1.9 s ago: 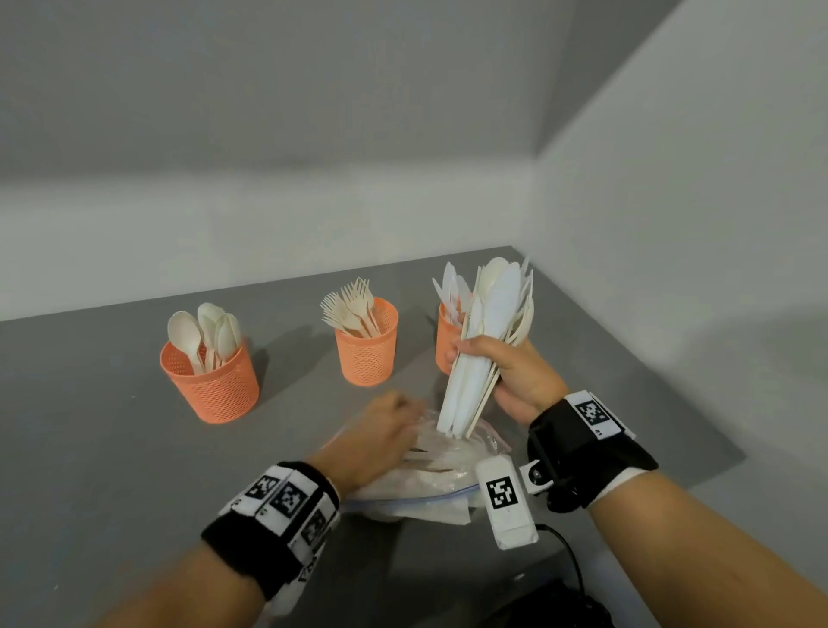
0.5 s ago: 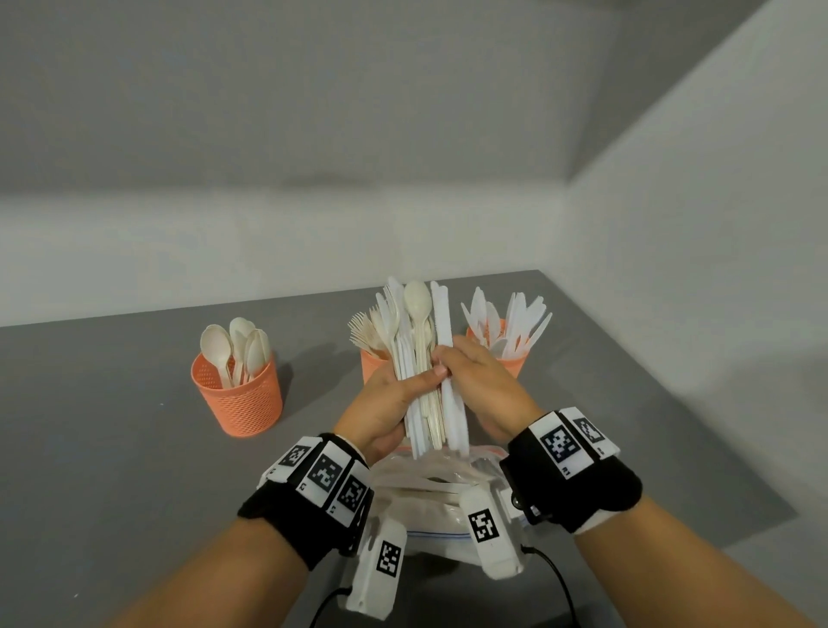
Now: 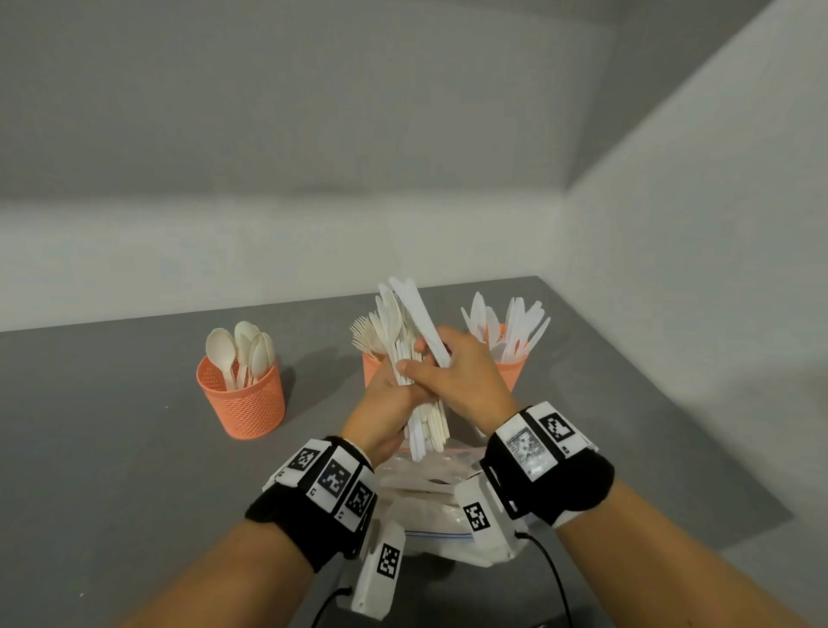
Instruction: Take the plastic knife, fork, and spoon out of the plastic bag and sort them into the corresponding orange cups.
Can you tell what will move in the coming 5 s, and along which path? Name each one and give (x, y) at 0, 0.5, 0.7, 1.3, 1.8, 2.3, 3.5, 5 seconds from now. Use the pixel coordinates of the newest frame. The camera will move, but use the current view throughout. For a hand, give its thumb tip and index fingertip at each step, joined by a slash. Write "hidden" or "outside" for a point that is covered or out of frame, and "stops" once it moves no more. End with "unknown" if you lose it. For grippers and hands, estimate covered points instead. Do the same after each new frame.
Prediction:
first bunch of mixed plastic cutlery: (411, 365) (404, 368) (403, 369) (394, 357) (397, 347) (390, 349) (397, 359) (382, 350)
first bunch of white plastic knives: hidden hidden (410, 342) (466, 341) (543, 273) (493, 323) hidden hidden
left hand: (439, 394)/(444, 351) (418, 381)/(430, 341) (416, 366)/(420, 330) (420, 343)/(420, 337) (429, 343)/(427, 325) (432, 356)/(420, 343) (429, 387)/(435, 342) (400, 323)/(415, 325)
right hand: (397, 360)/(412, 346) (396, 348)/(393, 349) (414, 346)/(405, 353) (463, 328)/(448, 331) (549, 265)/(556, 255) (494, 309)/(496, 295) (395, 344)/(400, 340) (401, 354)/(404, 357)

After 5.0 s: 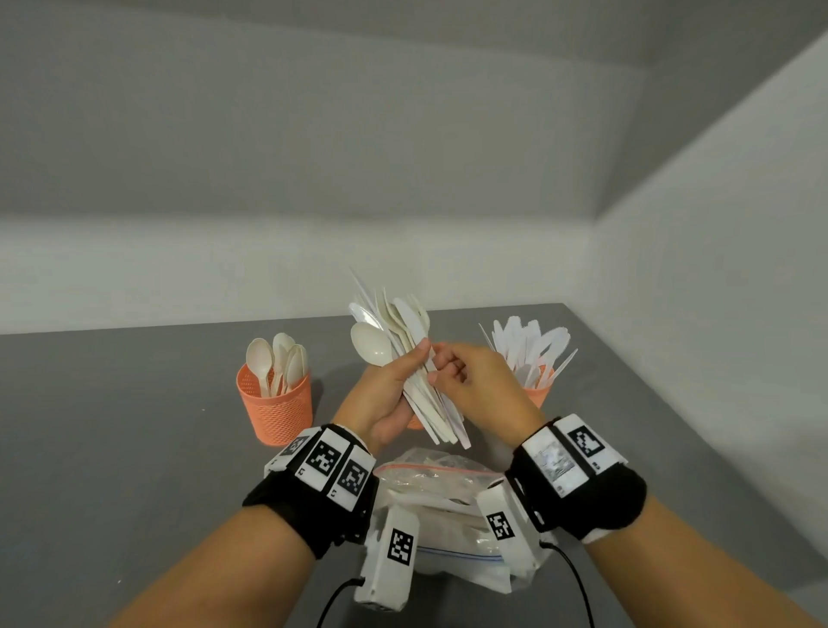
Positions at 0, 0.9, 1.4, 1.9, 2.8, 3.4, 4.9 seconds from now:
first bunch of mixed plastic cutlery: (411, 365) (417, 382) (417, 381) (413, 376) (420, 365) (416, 369) (426, 365)
second bunch of white plastic knives: hidden (428, 333) (448, 346) (550, 288) (519, 353) hidden hidden
left hand: (430, 341)/(444, 343) (442, 404)/(462, 364) (441, 366)/(458, 363) (429, 351)/(443, 363) (448, 347)/(444, 360) (415, 332)/(443, 344) (454, 341)/(446, 366)
right hand: (428, 371)/(431, 373) (404, 364)/(408, 347) (442, 354)/(430, 363) (541, 299)/(534, 293) (525, 297)/(526, 280) (415, 366)/(421, 357) (549, 324)/(552, 328)

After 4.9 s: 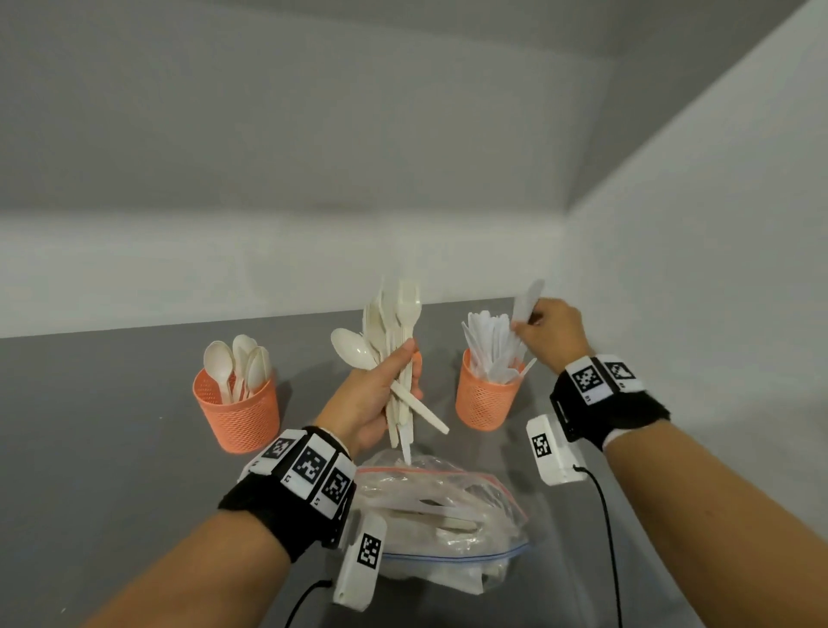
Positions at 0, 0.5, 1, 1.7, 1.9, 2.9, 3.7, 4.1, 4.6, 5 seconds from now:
first bunch of mixed plastic cutlery: (392, 365) (382, 364) (362, 349) (362, 357) (377, 358) (385, 367) (361, 369) (359, 369) (334, 358) (308, 353)
white plastic knife: (520, 324) (492, 353) hidden hidden hidden hidden hidden hidden hidden hidden
white plastic knife: hidden hidden hidden (420, 377) (434, 374) (522, 370) hidden hidden hidden hidden
first bunch of cream plastic forks: hidden hidden hidden hidden hidden hidden (392, 358) (399, 356) (411, 332) (405, 299)
left hand: (420, 340)/(413, 366) (406, 361)/(414, 344) (387, 339)/(407, 330) (391, 349)/(393, 327) (400, 347)/(405, 332) (414, 365)/(425, 351) (380, 364)/(392, 348) (376, 347)/(390, 343) (367, 335)/(356, 359) (331, 331)/(334, 342)
right hand: (517, 319)/(521, 323) (507, 298)/(509, 268) (405, 409)/(393, 395) (435, 392)/(428, 387) (440, 381)/(427, 376) (411, 338)/(415, 325) (378, 347)/(363, 350) (380, 340)/(361, 348) (400, 303)/(402, 334) (394, 283)/(397, 283)

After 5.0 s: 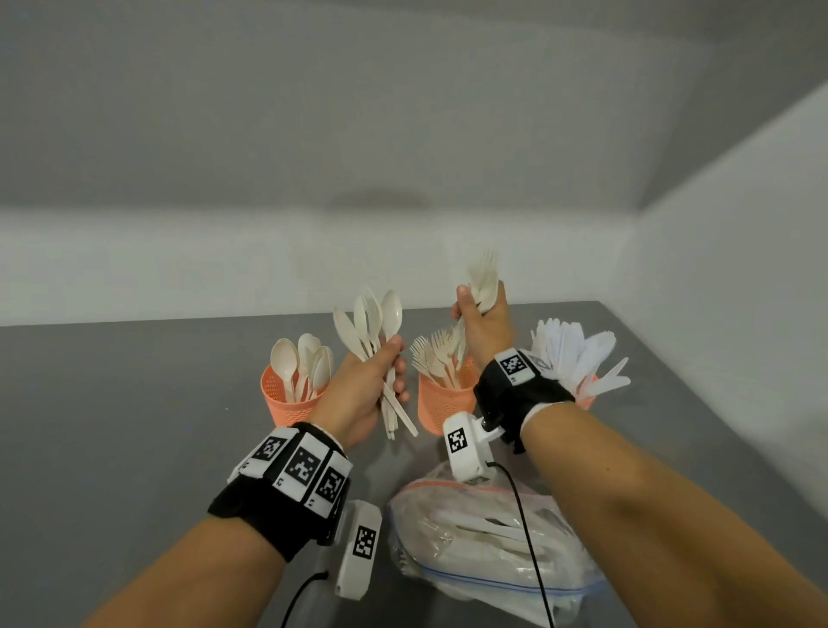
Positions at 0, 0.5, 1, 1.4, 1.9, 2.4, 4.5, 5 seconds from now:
first bunch of mixed plastic cutlery: (378, 357) (377, 362) (399, 370) (398, 371) (445, 377) (457, 379) hidden hidden
white plastic knife: (482, 451) (482, 451) (485, 433) (471, 421) (589, 347) hidden hidden hidden
first bunch of cream plastic forks: (476, 304) (449, 355) stops
left hand: (401, 335)/(404, 348) (397, 343)/(399, 356) (420, 352)/(424, 375) (418, 351)/(424, 373) (467, 359)/(484, 347) (487, 367)/(502, 366) unknown
right hand: (464, 287)/(466, 287) (470, 311)/(475, 311) (488, 451)/(471, 447) (473, 415)/(470, 419) (597, 324)/(594, 345) (484, 321)/(484, 313) unknown

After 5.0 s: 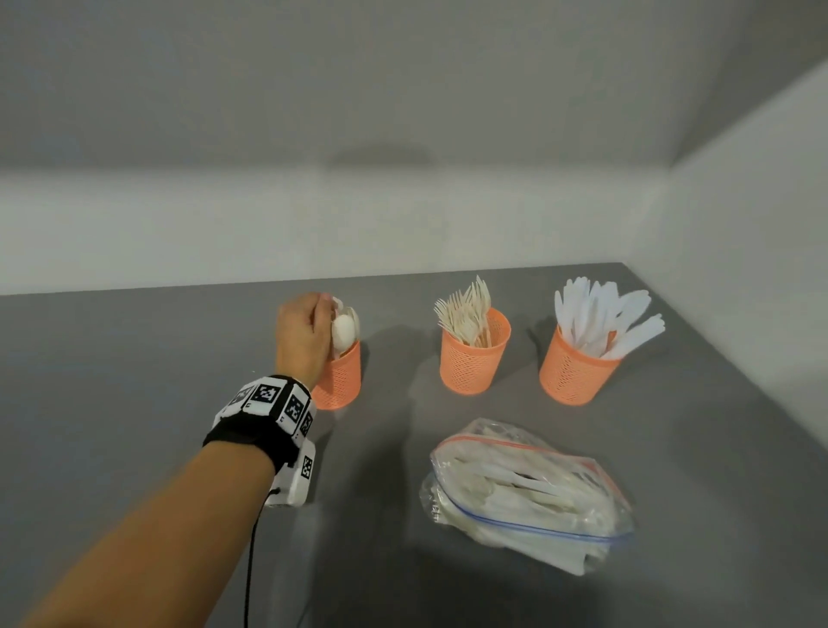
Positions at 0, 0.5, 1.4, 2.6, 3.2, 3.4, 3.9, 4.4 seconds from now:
clear zip bag: (525, 496) (519, 491) (505, 480) (476, 494) (537, 506) (535, 514) stops
second bunch of mixed plastic cutlery: hidden hidden (491, 484) (493, 452) (590, 384) (603, 378) (509, 368) (477, 356)

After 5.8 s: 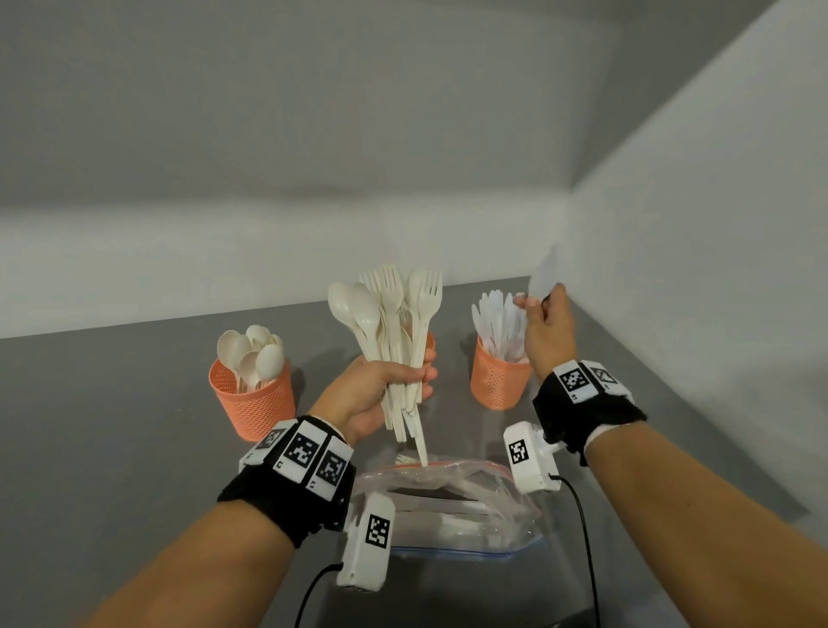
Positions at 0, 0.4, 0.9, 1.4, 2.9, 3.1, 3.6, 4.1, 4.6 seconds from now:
second bunch of mixed plastic cutlery: (395, 352) (393, 349) (386, 348) (375, 344) (361, 350) (352, 353) (341, 345) (328, 341) (326, 338)
third bunch of white plastic knives: (538, 295) (496, 328) hidden hidden hidden hidden hidden hidden hidden
second bunch of cream plastic forks: hidden hidden (426, 327) (406, 323) (403, 333) (395, 333) (400, 340) (450, 258) (404, 326)
left hand: (430, 375)/(432, 352) (425, 367)/(429, 353) (423, 344)/(432, 334) (412, 351)/(421, 326) (392, 325)/(397, 327) (377, 331)/(382, 328) (365, 328)/(374, 331) (341, 315)/(346, 316) (352, 321)/(357, 315)
right hand: (533, 298)/(526, 301) (506, 295)/(505, 277) (419, 303)/(408, 309) (365, 331)/(374, 311) (384, 323)/(374, 323) (386, 321)/(365, 333) (385, 335)/(380, 347) (446, 257)/(444, 240) (408, 314)/(406, 326)

